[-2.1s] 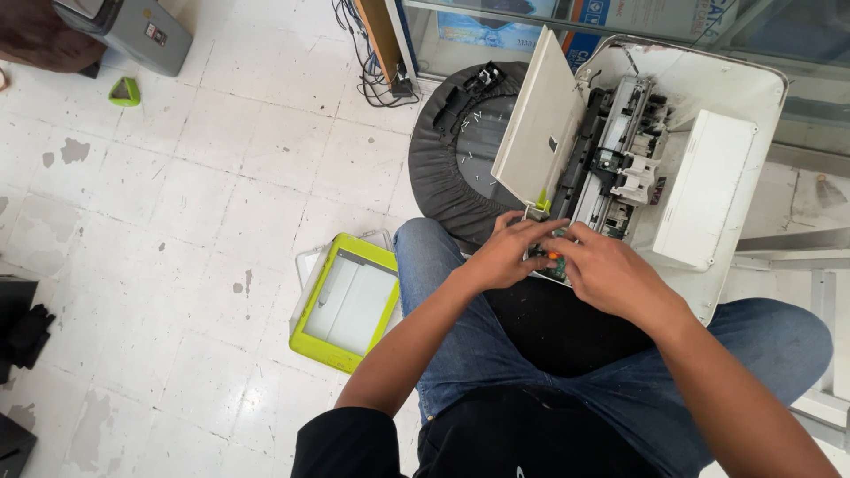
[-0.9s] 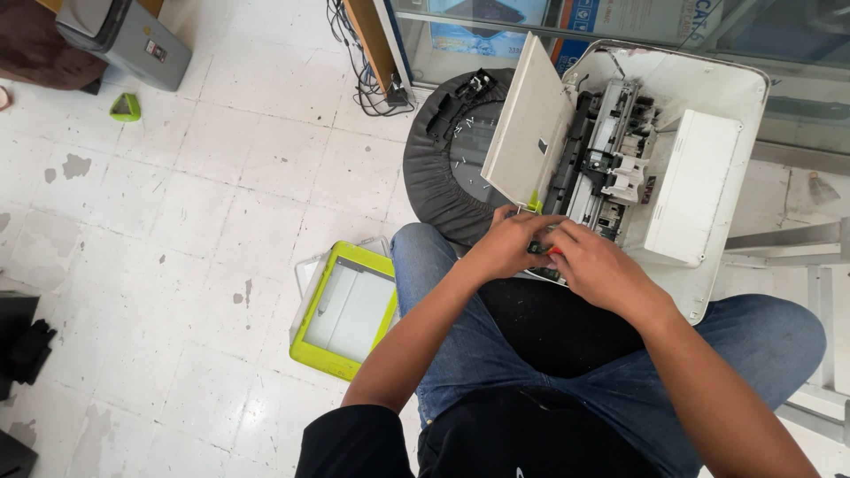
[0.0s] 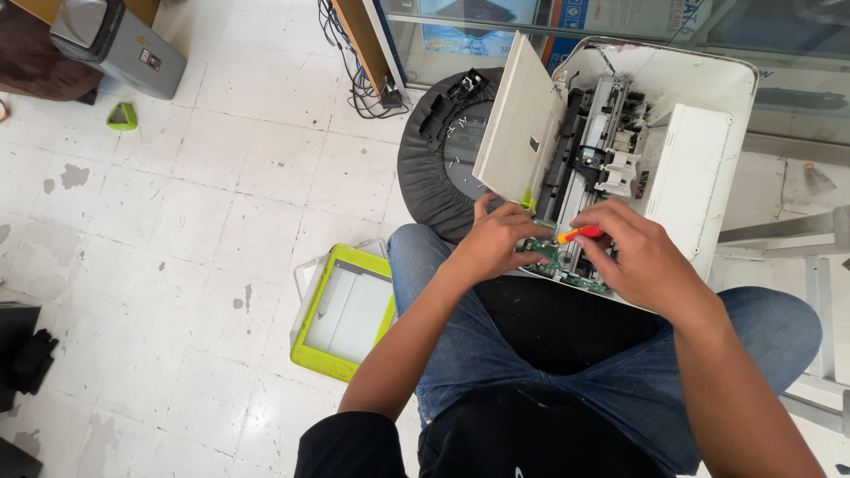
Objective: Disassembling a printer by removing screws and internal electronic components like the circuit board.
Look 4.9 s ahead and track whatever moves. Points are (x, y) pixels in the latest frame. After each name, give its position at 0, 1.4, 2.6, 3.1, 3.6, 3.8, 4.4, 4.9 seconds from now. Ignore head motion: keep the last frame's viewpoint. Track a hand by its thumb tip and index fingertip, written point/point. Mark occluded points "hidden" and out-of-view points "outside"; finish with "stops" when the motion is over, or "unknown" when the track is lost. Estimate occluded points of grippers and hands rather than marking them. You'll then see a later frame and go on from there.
red and yellow screwdriver: (582, 234) (570, 240) (599, 230) (601, 231) (588, 228) (631, 212) (641, 246) (627, 266)
green circuit board: (541, 254) (548, 247) (566, 243) (570, 243) (553, 237) (566, 234) stops
left hand: (545, 263)/(548, 237) (476, 205)/(473, 201) (488, 204)/(478, 195) (515, 217)/(510, 205) (527, 222)/(526, 211) (562, 236)/(565, 221) (576, 220)/(584, 211) (571, 220)/(581, 212)
right hand: (576, 243)/(571, 226) (557, 246)/(563, 249) (584, 243)/(580, 239) (586, 243)/(583, 238) (572, 233)/(566, 235) (632, 187)/(610, 192) (637, 242)/(641, 233) (622, 273)/(628, 257)

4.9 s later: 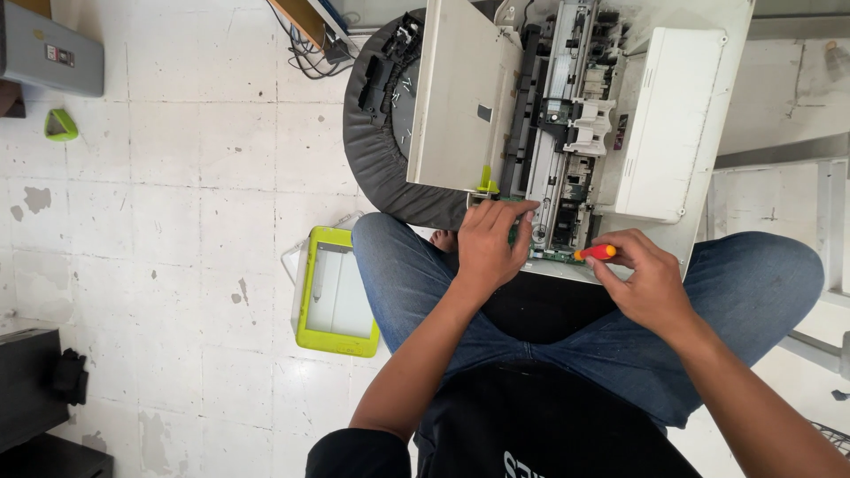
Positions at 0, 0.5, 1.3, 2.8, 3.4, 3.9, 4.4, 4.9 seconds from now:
red and yellow screwdriver: (596, 252) (592, 253) (616, 247) (561, 248) stops
left hand: (527, 213)/(536, 205) (542, 228)/(538, 224) (537, 251)/(529, 241) (518, 252)/(531, 226) (517, 246)/(526, 229) stops
right hand: (591, 261)/(596, 243) (586, 262)/(593, 245) (606, 251)/(619, 238) (550, 256)/(546, 250) (540, 260)/(536, 260) stops

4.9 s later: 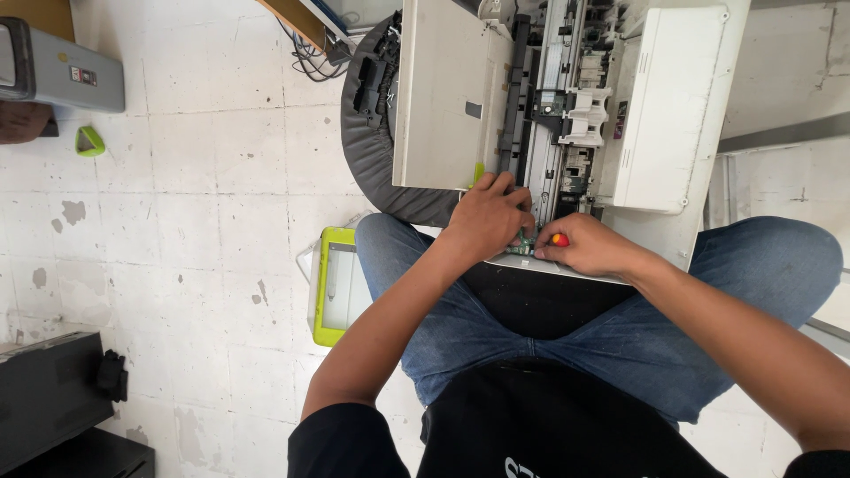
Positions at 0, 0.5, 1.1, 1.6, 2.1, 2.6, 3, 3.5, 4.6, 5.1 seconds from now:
red and yellow screwdriver: (559, 239) (556, 239) (556, 237) (555, 236) (566, 235) (547, 223) (553, 208) (573, 205) (548, 201) (545, 203)
green circuit board: (522, 240) (521, 239) (521, 239) (520, 240) (522, 235) (513, 226) (517, 224) (529, 222) (525, 225) (525, 230)
left hand: (516, 240)/(522, 226) (515, 239)/(520, 225) (516, 241)/(522, 225) (515, 240)/(521, 223) (517, 239)/(525, 220) (491, 184)/(518, 162) (448, 248)/(447, 221) (448, 253)/(447, 231) (498, 194)/(505, 157) (503, 197)/(518, 163)
right hand: (539, 252)/(535, 251) (538, 254)/(537, 253) (536, 255)/(537, 256) (532, 253)/(534, 256) (541, 247)/(539, 247) (519, 231)/(526, 218) (523, 215)/(526, 207) (543, 213)/(543, 207) (519, 205)/(523, 200) (523, 204)/(527, 198)

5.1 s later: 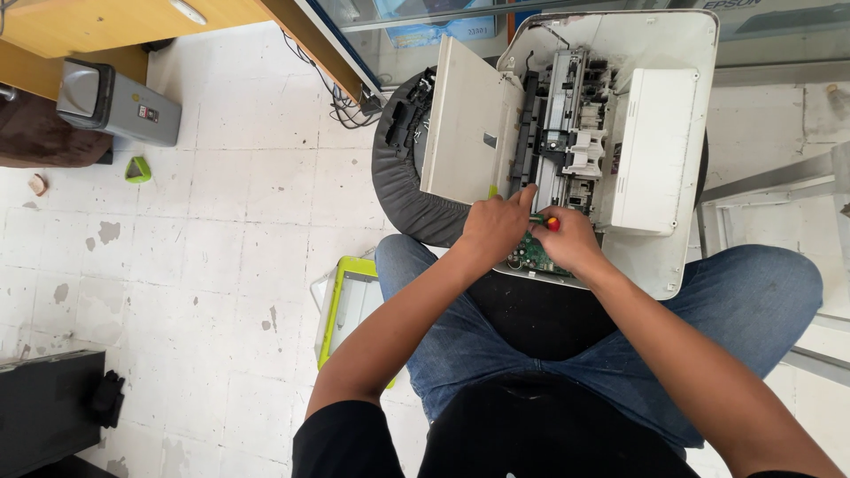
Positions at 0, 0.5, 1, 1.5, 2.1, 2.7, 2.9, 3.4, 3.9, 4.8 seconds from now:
red and yellow screwdriver: (551, 223) (546, 225) (565, 221) (557, 226) (554, 227) (561, 224) (565, 226) (573, 215) (593, 197) (590, 181)
green circuit board: (533, 247) (533, 250) (545, 244) (540, 250) (537, 251) (545, 248) (543, 246) (537, 236) (567, 218) (555, 209)
left hand: (513, 218)/(527, 188) (513, 225)/(515, 198) (515, 229)/(528, 195) (521, 228)/(524, 195) (518, 231)/(530, 201) (516, 231)/(525, 199) (514, 227)/(527, 194) (503, 227)/(501, 210) (467, 237)/(461, 223) (494, 253)/(491, 237)
right hand: (531, 223)/(535, 220) (524, 230)/(526, 226) (542, 221)/(546, 219) (536, 226)/(542, 222) (537, 229)/(541, 227) (542, 226)/(545, 225) (542, 229)/(545, 225) (543, 216)/(543, 213) (573, 194)/(575, 192) (560, 193)/(559, 187)

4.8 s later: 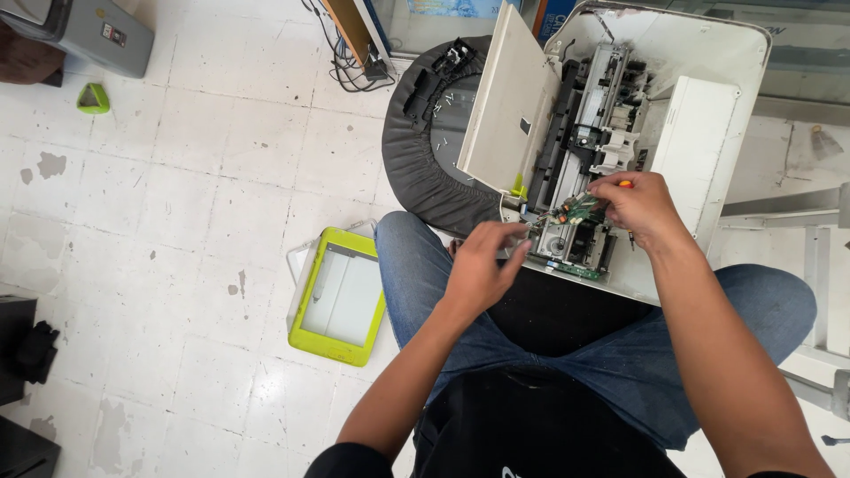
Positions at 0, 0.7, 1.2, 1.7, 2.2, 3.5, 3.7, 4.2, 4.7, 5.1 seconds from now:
red and yellow screwdriver: (626, 185) (621, 200) (604, 210) (593, 216) (581, 228) (599, 229) stops
green circuit board: (583, 208) (579, 217) (570, 217) (554, 200) (556, 206) (567, 205) (568, 206) (569, 206) (573, 201) (573, 200)
left hand: (526, 246)/(527, 229) (545, 237)/(554, 212) (551, 228)/(553, 217) (548, 226)/(547, 218) (548, 223)/(543, 218) (549, 238)/(550, 217) (549, 231)/(548, 218) (549, 225)/(556, 217) stops
right hand: (593, 192)/(590, 186) (597, 195)/(592, 183) (570, 211)/(577, 194) (563, 215)/(564, 200) (545, 232)/(563, 206) (562, 234)/(573, 214) (563, 235)/(574, 217) (563, 234)/(570, 216) stops

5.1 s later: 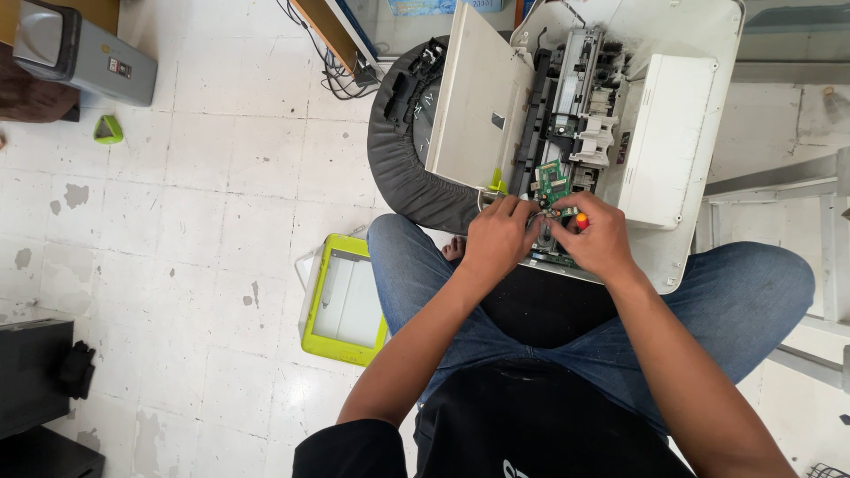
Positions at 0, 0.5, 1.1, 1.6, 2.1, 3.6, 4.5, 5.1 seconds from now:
red and yellow screwdriver: (582, 222) (573, 218) (584, 220) (577, 224) (585, 222) (580, 224) (614, 221) (605, 297)
green circuit board: (554, 190) (549, 194) (555, 194) (555, 197) (555, 198) (558, 204) (581, 185) (533, 237)
left hand: (538, 218)/(534, 209) (537, 215)/(532, 210) (535, 226)/(538, 214) (541, 226)/(537, 220) (541, 240)/(533, 230) (534, 222)/(532, 217) (537, 221)/(540, 203) (534, 273)/(526, 183)
right hand: (547, 219)/(554, 204) (543, 219)/(551, 204) (548, 226)/(559, 207) (542, 228)/(554, 211) (551, 222)/(563, 212) (543, 230)/(553, 212) (575, 211)/(606, 171) (575, 247)/(568, 247)

